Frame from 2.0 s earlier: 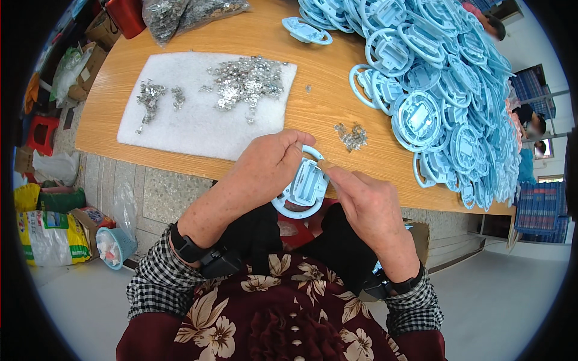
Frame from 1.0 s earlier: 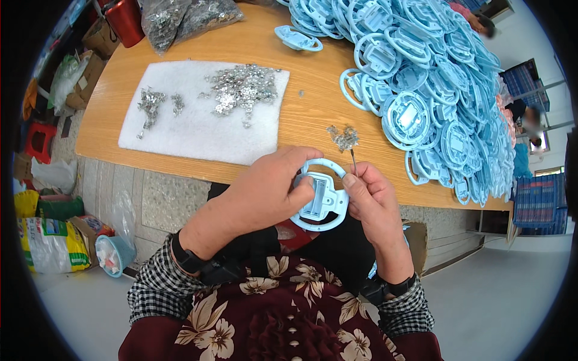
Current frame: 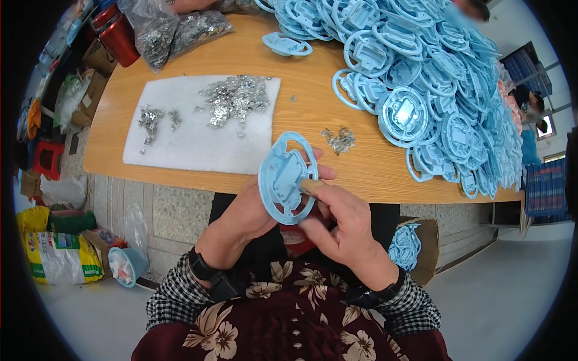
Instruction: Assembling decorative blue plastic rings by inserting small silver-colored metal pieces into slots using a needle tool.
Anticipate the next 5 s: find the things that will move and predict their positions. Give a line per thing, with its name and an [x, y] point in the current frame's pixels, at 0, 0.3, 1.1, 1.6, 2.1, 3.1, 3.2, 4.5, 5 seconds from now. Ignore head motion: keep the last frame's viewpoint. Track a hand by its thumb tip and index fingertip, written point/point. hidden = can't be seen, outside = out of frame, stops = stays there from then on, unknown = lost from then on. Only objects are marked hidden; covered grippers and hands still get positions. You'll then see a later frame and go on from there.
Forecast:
light blue plastic ring: [288, 178] [317, 174] [302, 198] [306, 197] [298, 194] [298, 187] [299, 187] [297, 186] [308, 199]
needle tool: hidden hidden [363, 131] [352, 167] [332, 152] [310, 173] [319, 174] [350, 189] [348, 168]
left hand: [294, 166]/[316, 151] [298, 173]/[309, 149] [301, 178]/[305, 173] [322, 170]/[319, 170] [313, 168]/[312, 168] [290, 152]/[301, 151] [289, 152]/[300, 151] [290, 151]/[300, 151] [298, 177]/[311, 155]
right hand: [304, 214]/[305, 183] [327, 209]/[334, 200] [359, 136]/[360, 130] [338, 170]/[344, 163] [328, 168]/[327, 168] [320, 180]/[321, 171] [324, 184]/[319, 170] [327, 185]/[330, 164] [332, 177]/[320, 179]

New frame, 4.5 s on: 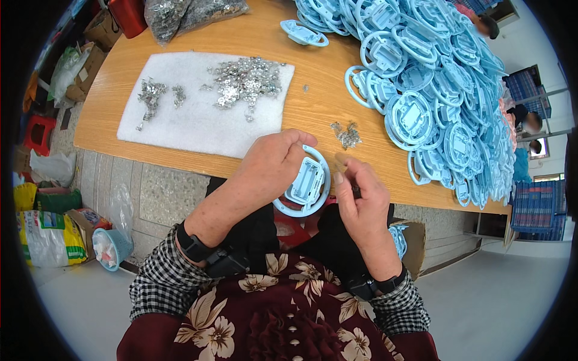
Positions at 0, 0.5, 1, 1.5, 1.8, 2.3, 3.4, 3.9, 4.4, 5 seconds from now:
light blue plastic ring: [301, 181] [313, 195] [305, 193] [287, 186] [293, 205] [245, 197] [263, 179] [264, 177] [280, 188] [269, 171]
needle tool: [355, 188] [355, 167] [368, 164] [335, 168] [334, 166] [262, 120] [263, 163] [317, 172] [326, 153] hidden
left hand: [297, 144]/[306, 145] [307, 172]/[320, 150] [298, 168]/[311, 159] [298, 159]/[318, 165] [295, 181]/[311, 180] [230, 180]/[245, 158] [255, 147]/[261, 138] [254, 147]/[264, 141] [265, 175]/[278, 148] [255, 142]/[261, 133]
right hand: [332, 182]/[337, 162] [339, 174]/[325, 176] [346, 172]/[326, 177] [305, 179]/[311, 159] [310, 182]/[315, 172] [264, 128]/[264, 117] [272, 169]/[269, 158] [294, 172]/[289, 147] [304, 161]/[292, 161] [301, 167]/[297, 153]

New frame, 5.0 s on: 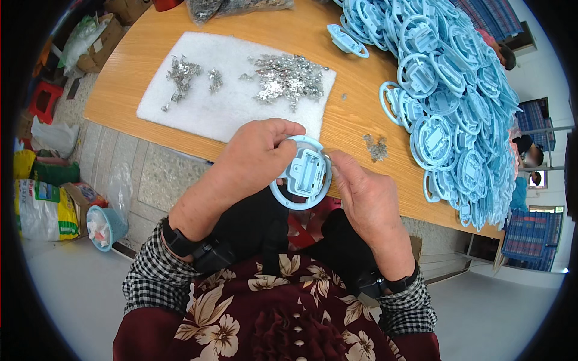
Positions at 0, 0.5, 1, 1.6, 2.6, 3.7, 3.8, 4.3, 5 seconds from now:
light blue plastic ring: [302, 173] [303, 176] [302, 177] [304, 174] [317, 190] [324, 206] [330, 211] hidden hidden
needle tool: hidden hidden hidden hidden [367, 187] [373, 190] [379, 189] [430, 276] [401, 182]
left hand: [293, 142]/[297, 133] [295, 143]/[299, 136] [295, 145]/[300, 138] [294, 142]/[301, 138] [323, 177]/[338, 171] [332, 199]/[355, 199] [347, 214]/[363, 209] [365, 122]/[366, 113] [355, 27]/[347, 31]
right hand: [336, 173]/[333, 159] [341, 181]/[328, 152] [345, 183]/[330, 158] [346, 180]/[346, 177] [352, 192]/[349, 191] [347, 210]/[346, 208] [359, 217]/[354, 215] [419, 271]/[416, 272] [391, 185]/[393, 180]

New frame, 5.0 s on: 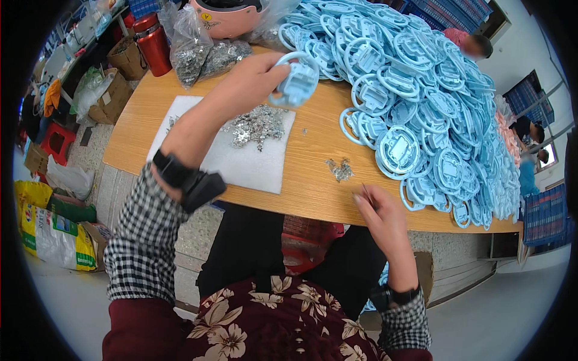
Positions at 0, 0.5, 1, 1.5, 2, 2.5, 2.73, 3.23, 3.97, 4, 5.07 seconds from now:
light blue plastic ring: [294, 79] [259, 223] [261, 207] [274, 210] [277, 210] [274, 213] [275, 214] [278, 211] [293, 204] [293, 205] [300, 204]
needle tool: [368, 196] [324, 130] [325, 133] [317, 170] [316, 173] [310, 178] [314, 178] [331, 171] [339, 208] [339, 209] [345, 186]
small silver metal piece: [304, 131] [304, 131] [301, 142] [291, 182] [292, 183] [294, 191] [297, 193] [311, 191] [317, 224] [317, 224] [327, 199]
left hand: [290, 73]/[290, 77] [251, 197]/[268, 194] [257, 179]/[272, 176] [286, 186]/[288, 189] [288, 188]/[290, 187] [290, 194]/[287, 195] [291, 196]/[287, 197] [284, 181]/[289, 184] [287, 181]/[297, 172] [290, 184]/[299, 175] [292, 193]/[297, 166]
right hand: [358, 199]/[362, 195] [314, 139]/[318, 132] [303, 146]/[310, 147] [295, 183]/[302, 187] [296, 185]/[300, 183] [300, 190]/[308, 193] [302, 195]/[307, 198] [317, 192]/[318, 198] [323, 223]/[326, 223] [323, 224]/[326, 224] [331, 199]/[328, 202]

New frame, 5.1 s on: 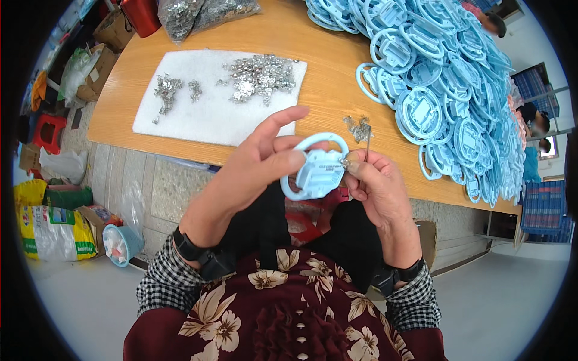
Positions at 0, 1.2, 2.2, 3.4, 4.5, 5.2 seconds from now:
light blue plastic ring: [316, 169] [304, 180] [312, 185] [307, 199] [296, 191] [260, 179]
needle tool: [368, 148] [314, 158] [360, 155] [366, 162] [340, 101] [288, 96]
left hand: [309, 156]/[310, 123] [310, 142]/[305, 149] [304, 178]/[316, 146] [298, 179]/[315, 169] [295, 161]/[308, 169] [241, 142]/[256, 156]
right hand: [350, 163]/[347, 167] [328, 164]/[334, 162] [333, 163]/[328, 171] [336, 172]/[328, 165] [337, 114]/[344, 106] [281, 106]/[284, 99]

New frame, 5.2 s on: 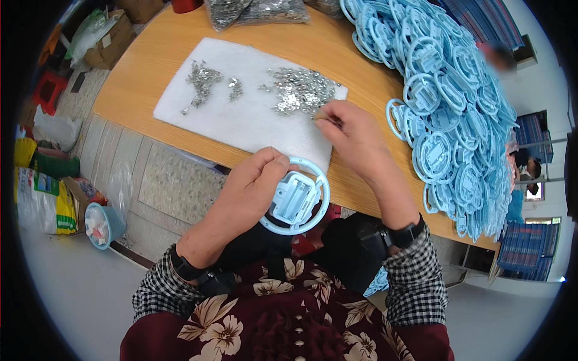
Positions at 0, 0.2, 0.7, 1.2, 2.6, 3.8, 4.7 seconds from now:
light blue plastic ring: [294, 196] [299, 175] [302, 172] [303, 171] [305, 172] [308, 173] [336, 202]
needle tool: [329, 119] [359, 137] [334, 149] [338, 147] hidden [328, 163] [378, 180]
left hand: [283, 157]/[292, 172] [291, 141]/[298, 157] [296, 138]/[299, 140] [295, 137]/[301, 139] [298, 136]/[300, 141] [301, 139]/[303, 142] [324, 175]/[337, 162]
right hand: [321, 127]/[323, 120] [334, 149]/[338, 149] [320, 156]/[325, 155] [320, 154]/[323, 154] [343, 175]/[337, 161] [342, 167]/[341, 163] [370, 186]/[357, 192]

